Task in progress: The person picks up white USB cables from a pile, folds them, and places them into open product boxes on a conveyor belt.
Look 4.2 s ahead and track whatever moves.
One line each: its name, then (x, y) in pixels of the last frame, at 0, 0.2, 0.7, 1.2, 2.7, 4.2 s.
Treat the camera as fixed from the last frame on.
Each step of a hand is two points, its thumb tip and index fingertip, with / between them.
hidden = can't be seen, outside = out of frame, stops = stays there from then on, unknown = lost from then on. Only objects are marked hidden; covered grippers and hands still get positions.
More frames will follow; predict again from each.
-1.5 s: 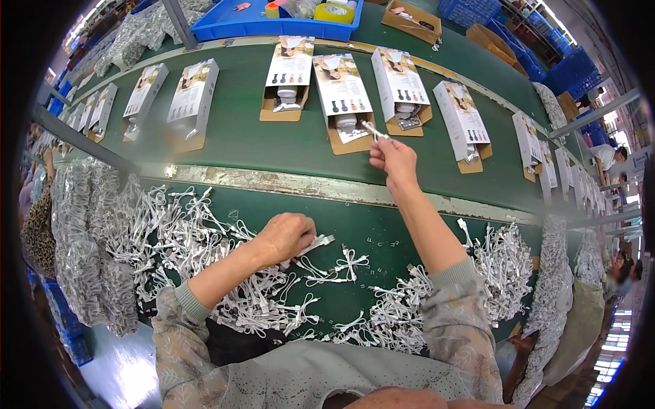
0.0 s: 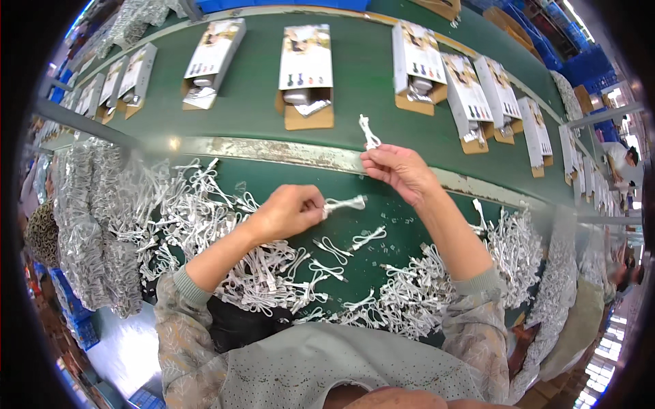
folded white USB cable: (368, 134) (313, 103) hidden hidden hidden hidden
folded white USB cable: (342, 206) (256, 143) (220, 85) (240, 81) hidden hidden
folded white USB cable: hidden hidden hidden (248, 202) (232, 146) hidden
folded white USB cable: hidden hidden hidden hidden (208, 96) (256, 91)
left hand: (320, 213)/(318, 211) (248, 163)/(246, 170) (226, 92)/(223, 97) (212, 192)/(217, 169) (208, 104)/(208, 103) (284, 241)/(286, 216)
right hand: (373, 149)/(368, 148) (317, 111)/(315, 114) (309, 211)/(317, 191) (252, 208)/(253, 201) (222, 140)/(228, 145) (352, 327)/(363, 316)

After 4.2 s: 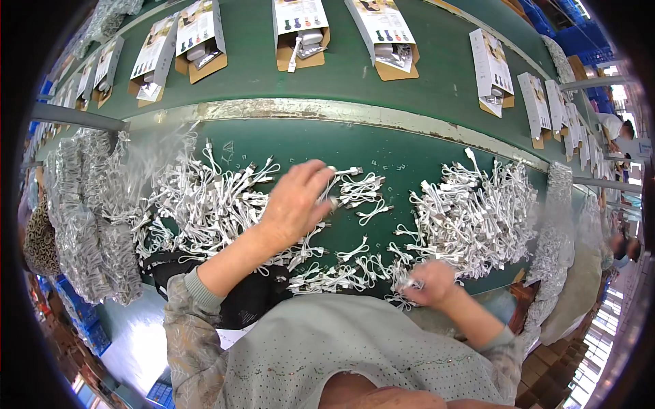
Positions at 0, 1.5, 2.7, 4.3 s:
folded white USB cable: (408, 283) (428, 62) hidden hidden
folded white USB cable: hidden hidden (290, 134) (257, 51)
left hand: (329, 203)/(333, 177) (321, 60)/(319, 56) (280, 148)/(274, 146) (234, 116)/(220, 99)
right hand: (397, 282)/(410, 269) (423, 64)/(430, 63) (337, 58)/(340, 53) (257, 67)/(254, 69)

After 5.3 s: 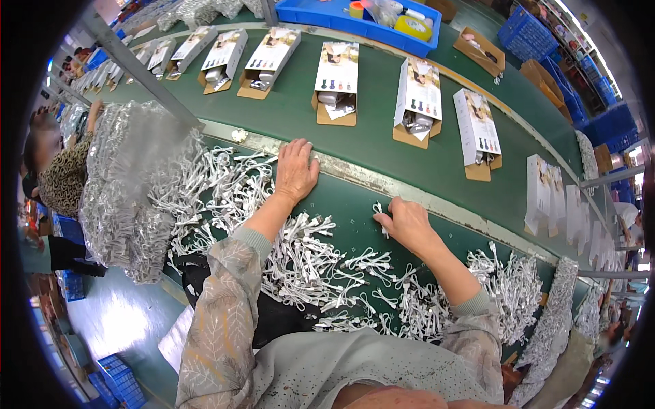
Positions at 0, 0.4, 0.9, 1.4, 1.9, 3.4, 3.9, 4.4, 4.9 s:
folded white USB cable: (381, 218) (378, 138) hidden hidden hidden hidden hidden hidden hidden
folded white USB cable: hidden hidden hidden (382, 237) (388, 153) hidden hidden hidden hidden
folded white USB cable: hidden hidden hidden hidden hidden hidden (369, 193) (394, 103) hidden
right hand: (380, 218)/(391, 216) (379, 145)/(383, 151) (378, 250)/(377, 232) (384, 237)/(383, 222) (395, 150)/(393, 145) (344, 237)/(329, 229) (371, 194)/(372, 198) (386, 107)/(383, 109) (333, 193)/(325, 185)

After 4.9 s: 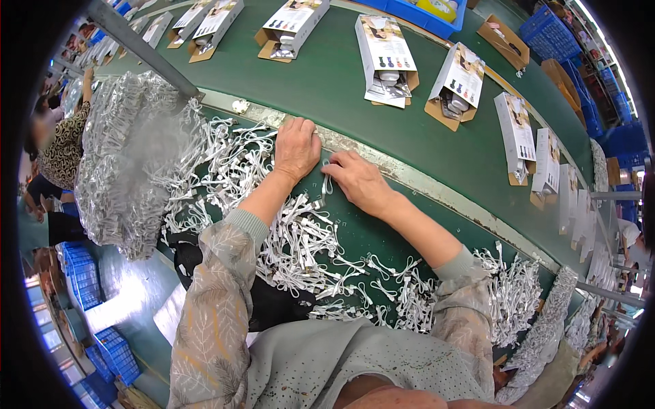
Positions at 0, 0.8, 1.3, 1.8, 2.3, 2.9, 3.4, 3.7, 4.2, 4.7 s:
folded white USB cable: (326, 179) (441, 106) hidden hidden hidden hidden hidden hidden hidden hidden
folded white USB cable: hidden hidden hidden (377, 184) (394, 169) (400, 167) (413, 130) (437, 108) hidden hidden
folded white USB cable: hidden hidden hidden hidden hidden hidden hidden hidden (380, 183) (413, 94)
right hand: (339, 173)/(332, 164) (437, 110)/(438, 110) (315, 234)/(305, 216) (392, 194)/(391, 190) (443, 119)/(443, 121) (407, 159)/(411, 158) (419, 138)/(421, 142) (431, 116)/(437, 119) (391, 184)/(392, 188) (418, 98)/(417, 102)

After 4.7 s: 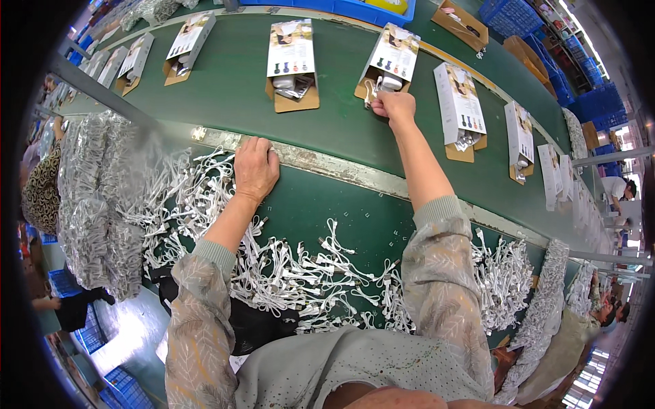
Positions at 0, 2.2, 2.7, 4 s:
right hand: (375, 96)/(375, 100) (323, 99)/(326, 101) (287, 191)/(290, 186) (363, 99)/(370, 91)

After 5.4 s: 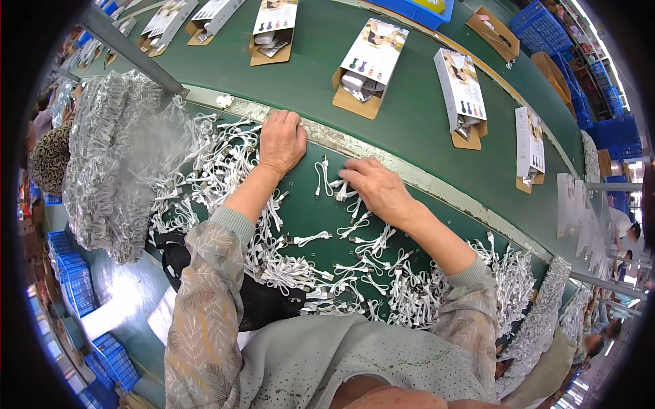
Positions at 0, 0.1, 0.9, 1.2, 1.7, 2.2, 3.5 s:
folded white USB cable: hidden hidden (369, 175) (374, 162) (396, 96) (431, 104) hidden
right hand: (359, 187)/(346, 175) (362, 183)/(356, 176) (413, 136)/(411, 124) (385, 169)/(387, 163) (401, 113)/(406, 115) (369, 181)/(373, 171) (425, 86)/(418, 95)

